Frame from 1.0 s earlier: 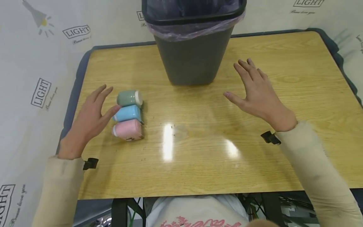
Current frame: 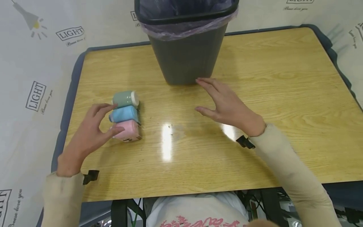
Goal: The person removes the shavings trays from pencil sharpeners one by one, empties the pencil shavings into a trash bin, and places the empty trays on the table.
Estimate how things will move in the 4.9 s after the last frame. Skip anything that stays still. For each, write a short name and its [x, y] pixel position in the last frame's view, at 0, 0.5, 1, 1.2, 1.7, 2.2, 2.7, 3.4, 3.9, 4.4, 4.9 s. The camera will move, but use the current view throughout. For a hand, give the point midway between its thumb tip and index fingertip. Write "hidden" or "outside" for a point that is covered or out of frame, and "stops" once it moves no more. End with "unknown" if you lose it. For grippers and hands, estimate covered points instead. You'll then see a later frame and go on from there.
pink pencil sharpener: [126, 131] [126, 131] [126, 131] [126, 131] [125, 131] [128, 130] [128, 127] [127, 119] [127, 112] [129, 112] [130, 111]
left hand: [123, 119] [127, 129] [128, 135] [130, 135] [129, 132] [132, 131] [132, 130] [133, 121] [133, 114] [135, 113] [135, 113]
right hand: [196, 96] [185, 102] [179, 108] [177, 109] [172, 112] [171, 111] [168, 111] [157, 117] [149, 116] [146, 114] [145, 111]

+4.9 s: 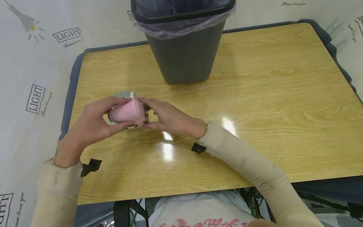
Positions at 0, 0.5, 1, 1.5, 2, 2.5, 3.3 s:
pink pencil sharpener: [128, 113] [126, 113] [122, 111] [122, 110] [121, 112] [121, 117] [124, 127]
clear pinkish shavings tray: hidden hidden [147, 111] [152, 106] [155, 103] [158, 87] [165, 39]
left hand: [133, 115] [132, 116] [128, 114] [126, 112] [125, 114] [125, 119] [128, 129]
right hand: [142, 113] [141, 115] [152, 110] [160, 106] [163, 105] [167, 89] [175, 45]

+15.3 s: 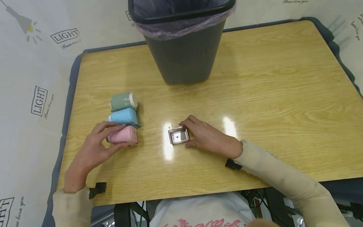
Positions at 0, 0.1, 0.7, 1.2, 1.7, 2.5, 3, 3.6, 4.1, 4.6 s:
blue pencil sharpener: [124, 117] [124, 117] [124, 117] [124, 117] [124, 117] [123, 117] [122, 117] [120, 117] [118, 115] [116, 113]
left hand: [127, 136] [127, 136] [122, 124] [123, 120] [124, 119] [124, 119] [123, 118] [120, 118] [117, 116] [114, 114]
right hand: [183, 134] [183, 134] [181, 134] [180, 131] [179, 131] [176, 131] [176, 130] [176, 131] [173, 128] [169, 123]

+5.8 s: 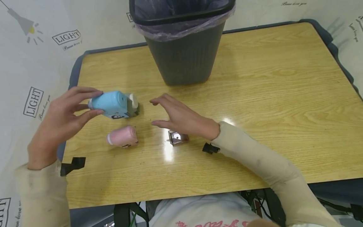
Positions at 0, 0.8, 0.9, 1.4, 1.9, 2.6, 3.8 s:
right hand: [154, 112] [140, 109] [139, 108] [132, 109] [130, 108] [131, 109] [135, 109]

